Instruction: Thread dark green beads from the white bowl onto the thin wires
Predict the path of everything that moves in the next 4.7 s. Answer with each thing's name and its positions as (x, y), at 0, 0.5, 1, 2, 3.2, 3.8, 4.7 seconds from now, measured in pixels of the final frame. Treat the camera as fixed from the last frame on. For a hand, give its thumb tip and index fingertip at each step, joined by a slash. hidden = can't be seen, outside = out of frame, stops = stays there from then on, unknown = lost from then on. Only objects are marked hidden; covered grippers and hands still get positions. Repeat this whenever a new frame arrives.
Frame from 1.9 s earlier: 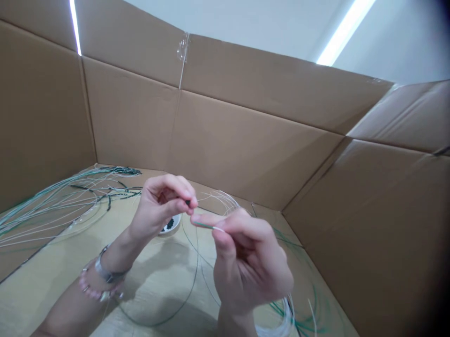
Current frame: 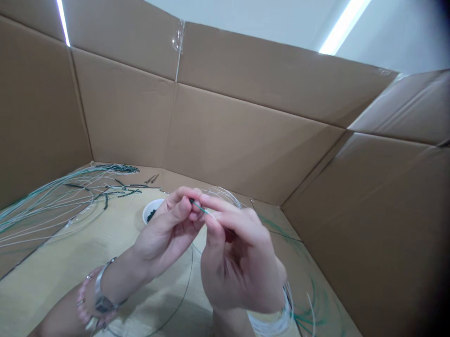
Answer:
dark green bead: (192, 200) (193, 202) (201, 211) (201, 203) (203, 205) stops
left hand: (190, 198)/(189, 194) (191, 200)/(192, 197) (204, 210)/(208, 207) (199, 201)/(207, 198) (202, 204)/(210, 200) (202, 205)/(210, 203) (202, 208)/(205, 206)
right hand: (210, 215)/(207, 213) (208, 212)/(205, 213) (209, 211)/(206, 214) (221, 207)/(211, 212) (221, 208)/(214, 211) (220, 208)/(212, 210) (214, 209)/(207, 213)

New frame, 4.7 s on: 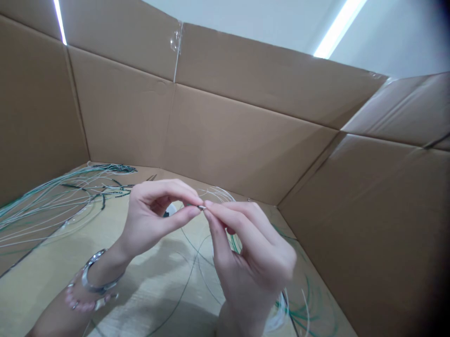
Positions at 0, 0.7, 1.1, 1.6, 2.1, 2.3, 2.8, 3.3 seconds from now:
pair of thin green and white wires: (206, 209) (202, 210) (201, 207) (199, 205) (203, 211) (204, 211) (190, 193) (173, 189)
dark green bead: (200, 207) (199, 208) (197, 205) (193, 200) (196, 200) (197, 201) (199, 203) (194, 206)
left hand: (201, 207)/(203, 206) (198, 208)/(201, 208) (197, 206)/(199, 205) (193, 200)/(195, 200) (194, 198)/(197, 204) (192, 197)/(195, 204) (175, 177)/(174, 186) (114, 140)/(122, 144)
right hand: (212, 208)/(206, 212) (208, 209)/(203, 216) (208, 207)/(202, 215) (205, 207)/(200, 213) (199, 206)/(197, 202) (199, 203)/(197, 204) (201, 205)/(198, 205) (194, 208)/(192, 209)

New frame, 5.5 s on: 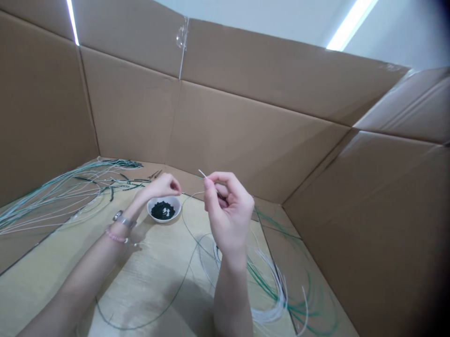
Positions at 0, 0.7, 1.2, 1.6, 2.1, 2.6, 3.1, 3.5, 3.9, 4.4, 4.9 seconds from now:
pair of thin green and white wires: (207, 178) (209, 196) (205, 195) (203, 196) (207, 199) (206, 198) (206, 198) (207, 200) (206, 200) stops
dark green bead: hidden (193, 187) (194, 188) (198, 191) (197, 191) (198, 192) stops
left hand: (187, 183)/(183, 183) (194, 184)/(194, 185) (197, 187)/(194, 185) (202, 191)/(199, 190) (198, 193)/(199, 190) (199, 193)/(201, 192) (199, 193)/(201, 192) (199, 193)/(201, 192) (199, 196)/(202, 193) (196, 199)/(200, 197) (189, 187)/(192, 192)
right hand: (206, 182)/(206, 186) (204, 201)/(206, 196) (202, 198)/(203, 193) (201, 198)/(199, 195) (216, 199)/(209, 199) (214, 200)/(207, 201) (214, 200)/(207, 202) (217, 200)/(210, 201) (213, 200)/(206, 202) (212, 199)/(204, 198) (203, 195)/(202, 197)

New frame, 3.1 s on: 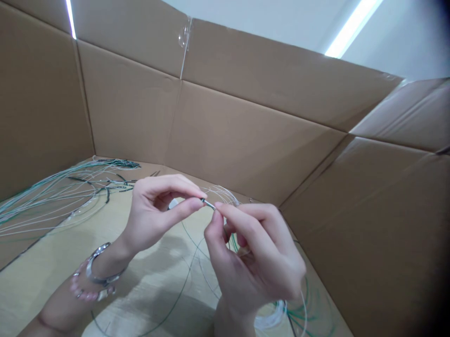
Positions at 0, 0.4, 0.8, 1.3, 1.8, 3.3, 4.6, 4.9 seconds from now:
pair of thin green and white wires: (212, 206) (214, 208) (213, 208) (208, 207) (209, 209) (220, 191) (209, 201) (209, 204)
left hand: (205, 200)/(208, 200) (204, 200)/(208, 200) (205, 203)/(210, 201) (201, 206)/(206, 205) (194, 193)/(197, 199) (181, 215)/(180, 209) (199, 192)/(196, 186) (200, 200)/(196, 191)
right hand: (221, 208)/(215, 210) (224, 208)/(218, 210) (219, 208)/(214, 211) (219, 207)/(211, 206) (208, 202)/(208, 204) (212, 186)/(210, 195) (206, 205)/(205, 200) (213, 205)/(209, 209)

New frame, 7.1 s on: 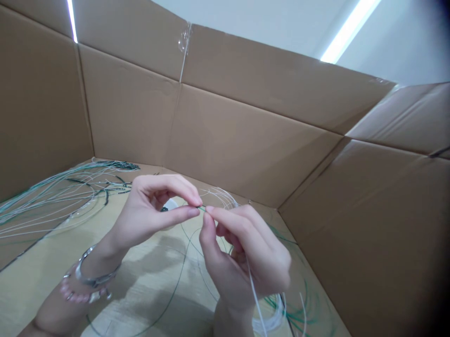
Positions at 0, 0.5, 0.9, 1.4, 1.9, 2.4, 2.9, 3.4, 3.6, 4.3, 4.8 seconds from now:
pair of thin green and white wires: (205, 211) (221, 219) (219, 211) (210, 209) (208, 209) (210, 208) (209, 208) (208, 213) (206, 209) (197, 184) (191, 185)
dark green bead: (199, 208) (197, 203) (194, 201) (193, 203) (193, 203) (193, 204) (194, 206) (195, 205) (194, 201) (208, 191) (208, 197)
left hand: (199, 212)/(201, 208) (194, 202)/(196, 195) (189, 202)/(195, 195) (191, 204)/(192, 201) (190, 204)/(190, 201) (190, 204)/(193, 200) (189, 206)/(194, 204) (192, 205)/(191, 205) (192, 200)/(191, 198) (159, 166)/(167, 163) (129, 149)/(130, 144)
right hand: (209, 210)/(204, 217) (267, 218)/(247, 200) (230, 201)/(228, 223) (215, 205)/(214, 219) (214, 204)/(214, 219) (215, 204)/(215, 219) (214, 204)/(215, 220) (192, 211)/(192, 203) (198, 205)/(194, 201) (206, 195)/(206, 196) (209, 199)/(204, 200)

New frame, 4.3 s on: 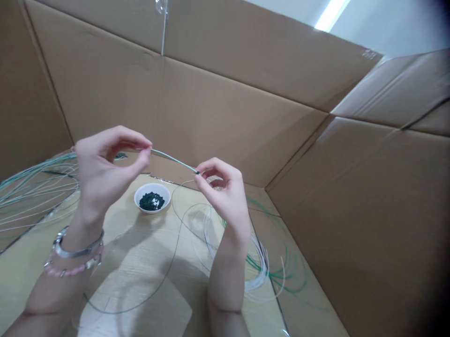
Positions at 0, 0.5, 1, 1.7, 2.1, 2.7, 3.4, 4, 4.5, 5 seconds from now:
pair of thin green and white wires: (186, 166) (180, 166) (186, 174) (191, 173) (191, 168) (196, 162) (205, 173) (204, 184) (199, 189) (198, 191)
left hand: (144, 149)/(152, 145) (108, 131)/(108, 125) (169, 166)/(169, 165) (177, 163)/(172, 154) (176, 162)/(169, 149) (171, 194)/(169, 192) (176, 186)/(173, 185) (184, 181)/(177, 174) (179, 174)/(177, 171) (178, 183)/(173, 176)
right hand: (197, 176)/(196, 177) (199, 179)/(194, 181) (177, 175)/(176, 165) (180, 168)/(184, 174) (185, 165)/(188, 173) (191, 161)/(191, 168) (195, 167)/(195, 171) (203, 189)/(208, 189) (198, 191)/(198, 187) (198, 193)/(202, 190)

